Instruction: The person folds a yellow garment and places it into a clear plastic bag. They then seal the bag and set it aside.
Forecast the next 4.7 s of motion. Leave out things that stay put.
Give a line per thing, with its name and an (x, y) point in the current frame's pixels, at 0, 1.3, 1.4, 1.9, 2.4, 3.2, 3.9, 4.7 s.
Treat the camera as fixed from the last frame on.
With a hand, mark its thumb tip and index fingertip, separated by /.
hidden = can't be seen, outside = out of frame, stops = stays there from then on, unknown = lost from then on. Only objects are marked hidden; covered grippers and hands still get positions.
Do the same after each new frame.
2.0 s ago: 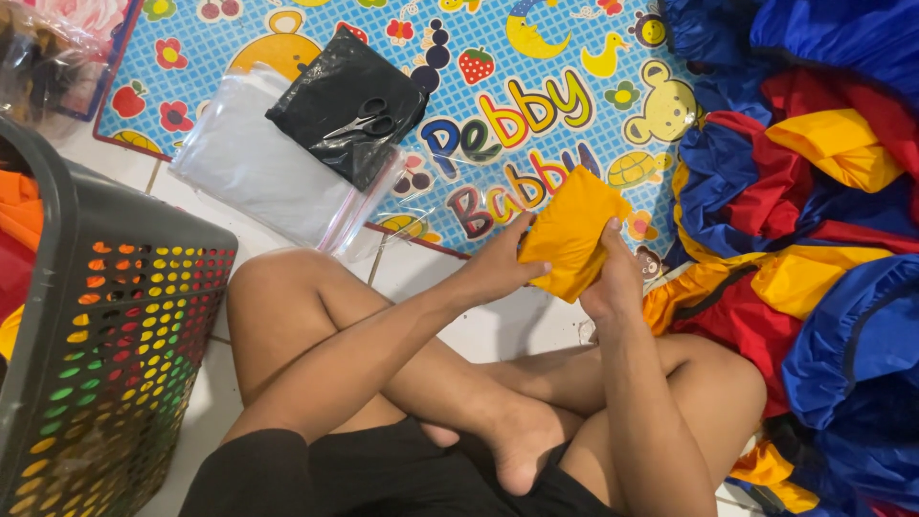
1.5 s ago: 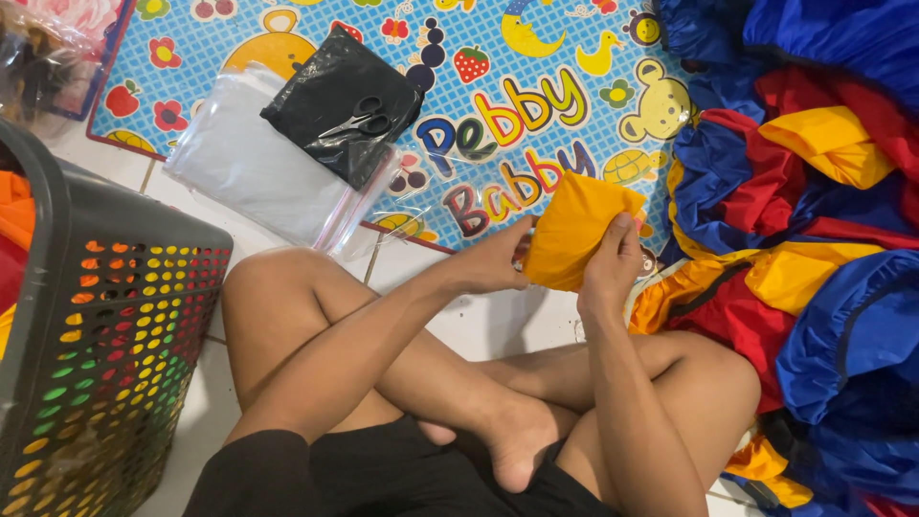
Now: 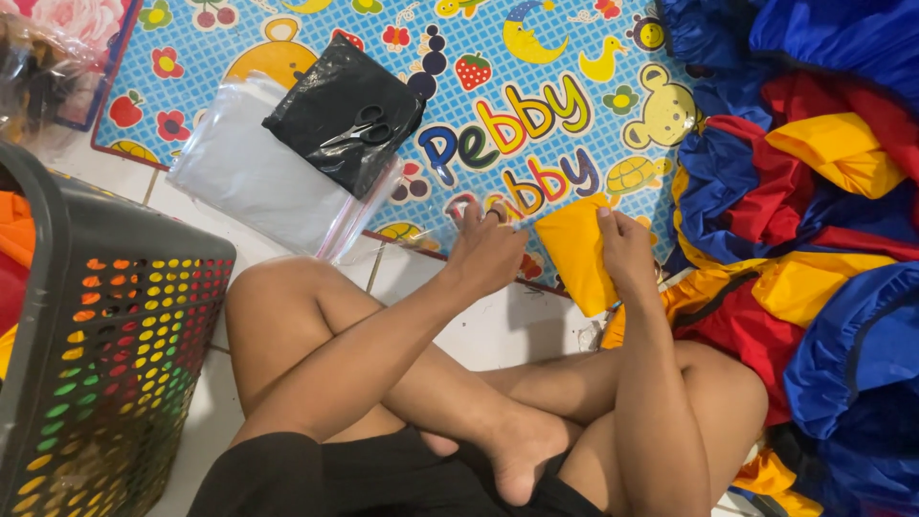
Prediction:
folded yellow garment: (580, 253) (531, 304) (530, 302) (591, 311) (588, 373) (553, 279) (633, 229) (559, 286)
clear plastic bag: (495, 251) (443, 248) (444, 253) (454, 273) (490, 289) (478, 276) (472, 262) (501, 273)
left hand: (519, 248)/(517, 247) (502, 205)/(479, 204) (519, 233)/(485, 195) (488, 201)/(494, 195) (500, 219)/(520, 217) (502, 262)/(521, 243) (504, 257)/(529, 232) (510, 260)/(526, 211)
right hand: (608, 211)/(597, 237) (504, 261)/(497, 236) (510, 259)/(505, 240) (582, 262)/(563, 230) (566, 326)/(534, 272) (583, 240)/(569, 272) (680, 254)/(644, 252) (571, 254)/(576, 269)

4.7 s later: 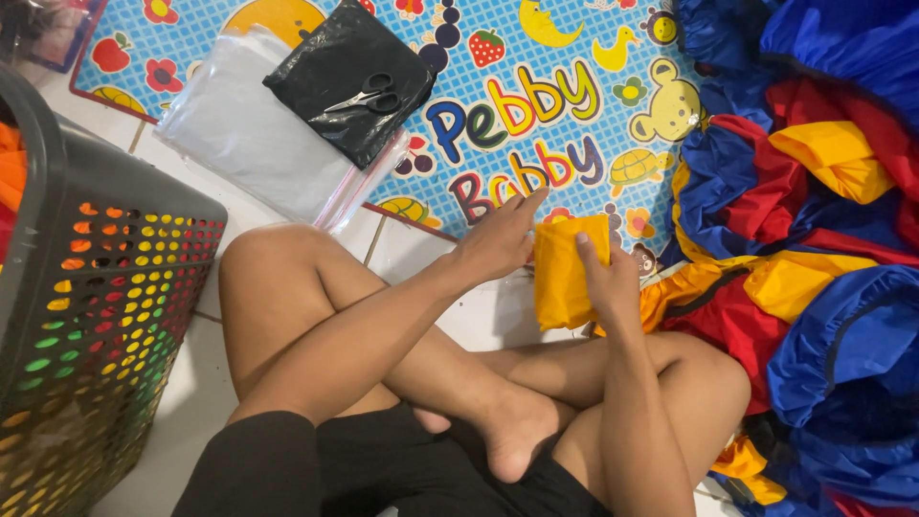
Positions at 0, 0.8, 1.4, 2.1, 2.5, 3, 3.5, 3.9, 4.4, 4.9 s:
folded yellow garment: (567, 270) (570, 269) (568, 227) (559, 223) (567, 226) (552, 208) (564, 206) (555, 204) (549, 217) (545, 178)
clear plastic bag: (517, 251) (521, 239) (520, 216) (521, 204) (534, 214) (537, 196) (553, 194) (552, 187) (545, 175) (540, 159)
left hand: (528, 238)/(547, 190) (526, 246)/(565, 213) (541, 216)/(523, 252) (514, 196)/(513, 210) (542, 244)/(525, 226) (536, 206)/(519, 207) (558, 242)/(539, 215) (566, 272)/(559, 246) (584, 217)/(613, 161) (610, 269)/(620, 272)
right hand: (583, 238)/(584, 254) (573, 223)/(566, 226) (603, 196)/(586, 209) (596, 197)/(609, 209) (607, 206)/(617, 224) (576, 221)/(587, 227) (577, 218)/(592, 224) (566, 214)/(583, 230) (546, 220)/(545, 209) (551, 216)/(575, 206)

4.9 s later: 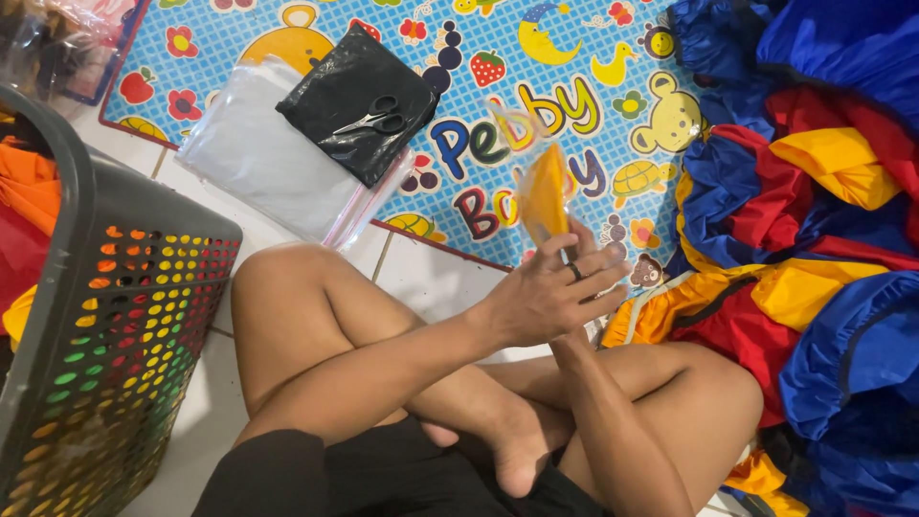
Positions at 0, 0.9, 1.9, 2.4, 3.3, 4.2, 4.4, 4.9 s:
folded yellow garment: (544, 197) (611, 188) (604, 198) (614, 198) (562, 206) (539, 192) (528, 202) (507, 205)
clear plastic bag: (537, 180) (606, 182) (617, 234) (620, 228) (599, 251) (542, 234) (529, 251) (506, 259)
left hand: (609, 287)/(618, 290) (556, 285)/(572, 275) (613, 346)/(565, 357) (587, 296)/(579, 283) (604, 308)/(570, 310) (543, 298)/(514, 334) (505, 203)/(512, 194) (507, 214)/(515, 205)
right hand: (551, 235)/(575, 223) (623, 226)/(629, 211) (591, 239)/(623, 198) (630, 227)/(634, 221) (573, 241)/(576, 224) (517, 250)/(533, 213) (507, 270)/(501, 236) (499, 294)/(497, 257)

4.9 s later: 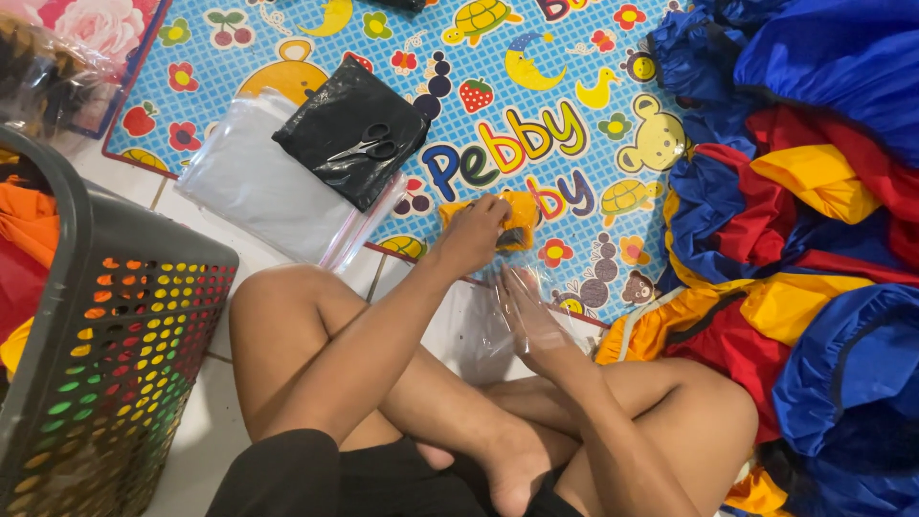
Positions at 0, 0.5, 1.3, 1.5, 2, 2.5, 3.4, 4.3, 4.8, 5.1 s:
folded yellow garment: (503, 218) (486, 271) (485, 280) (497, 263) (561, 214) stops
clear plastic bag: (503, 270) (525, 275) (506, 263) (518, 253) (552, 233) (536, 245) (536, 240) (540, 242) (535, 259) (541, 259)
left hand: (503, 227)/(510, 218) (477, 251)/(471, 229) (485, 218)/(485, 219) (485, 199)/(484, 203) (447, 208)/(472, 189) (487, 229)/(449, 213) (497, 265)/(476, 232) (496, 235)/(537, 200) (446, 229)/(467, 243) (510, 200)/(498, 194)
right hand: (496, 303)/(494, 268) (629, 289)/(599, 255) (548, 269)/(552, 282) (560, 251)/(558, 259) (555, 290)/(538, 268) (504, 310)/(515, 295) (512, 292)/(508, 284) (545, 288)/(539, 277) (597, 252)/(585, 268) (581, 231)/(590, 240)

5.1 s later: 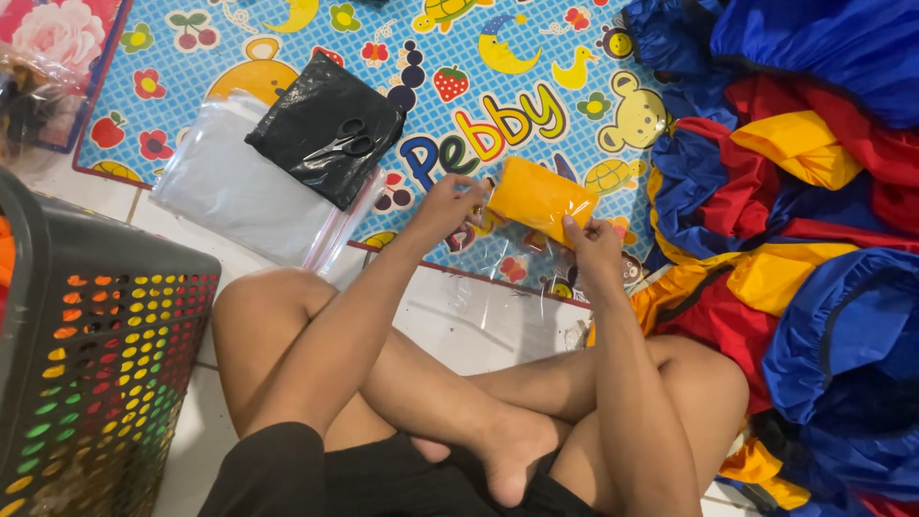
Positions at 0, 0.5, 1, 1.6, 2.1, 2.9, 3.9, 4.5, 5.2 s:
folded yellow garment: (543, 201) (527, 213) (525, 209) (499, 215) (502, 221) (512, 207) (491, 215) (511, 222) (511, 215)
clear plastic bag: (524, 244) (517, 255) (510, 260) (474, 259) (483, 258) (498, 259) (478, 266) (499, 272) (498, 261)
left hand: (487, 186)/(476, 181) (461, 191)/(458, 194) (499, 242)/(512, 240) (454, 231)/(441, 232) (484, 233)/(456, 190) (486, 226)/(497, 193) (475, 205)/(456, 172) (519, 231)/(523, 195) (512, 222)/(515, 184)
right hand: (563, 213)/(574, 222) (562, 231)/(591, 226) (526, 248)/(526, 243) (564, 246)/(563, 249) (530, 231)/(560, 233) (533, 248)/(525, 220) (514, 217)/(525, 187) (531, 228)/(536, 195) (522, 229)/(537, 195)

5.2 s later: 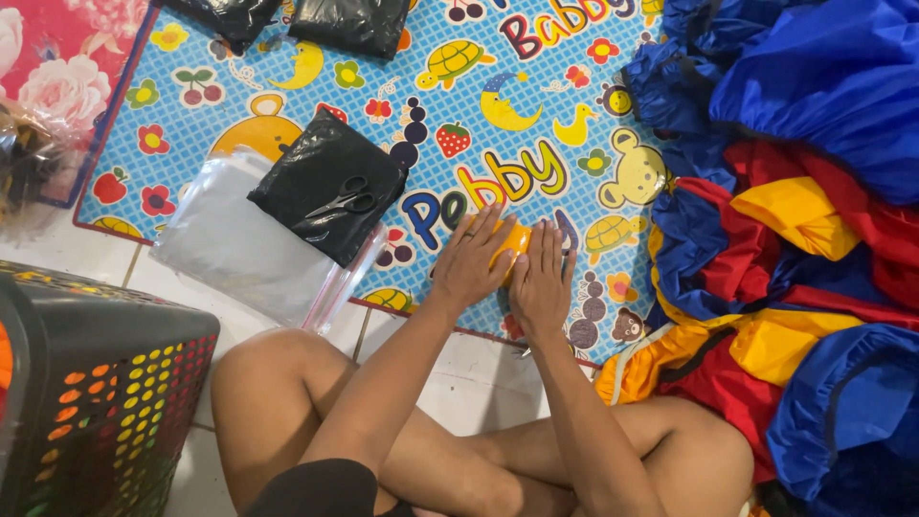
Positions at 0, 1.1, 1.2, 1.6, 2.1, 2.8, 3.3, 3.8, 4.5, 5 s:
folded yellow garment: (513, 244) (513, 244) (513, 244) (509, 246) (509, 250) (501, 268) (504, 272) (502, 277) (514, 272) (516, 269)
clear plastic bag: (500, 290) (502, 289) (501, 287) (507, 272) (513, 258) (504, 268) (505, 267) (506, 270) (516, 261) (522, 258)
left hand: (514, 252)/(517, 214) (440, 304)/(458, 303) (441, 302)/(455, 298) (458, 255)/(460, 261) (480, 271)/(487, 254) (476, 234)/(473, 241) (461, 222)/(460, 239) (466, 228)/(463, 244) (486, 196)/(472, 207) (497, 239)/(497, 241)
right hand: (523, 258)/(537, 225) (566, 326)/(541, 314) (561, 328)/(542, 317) (542, 332)/(545, 276) (545, 263)/(535, 261) (555, 243)/(541, 249) (558, 226)/(547, 247) (553, 235)/(556, 256) (572, 238)/(567, 257) (614, 239)/(570, 247)

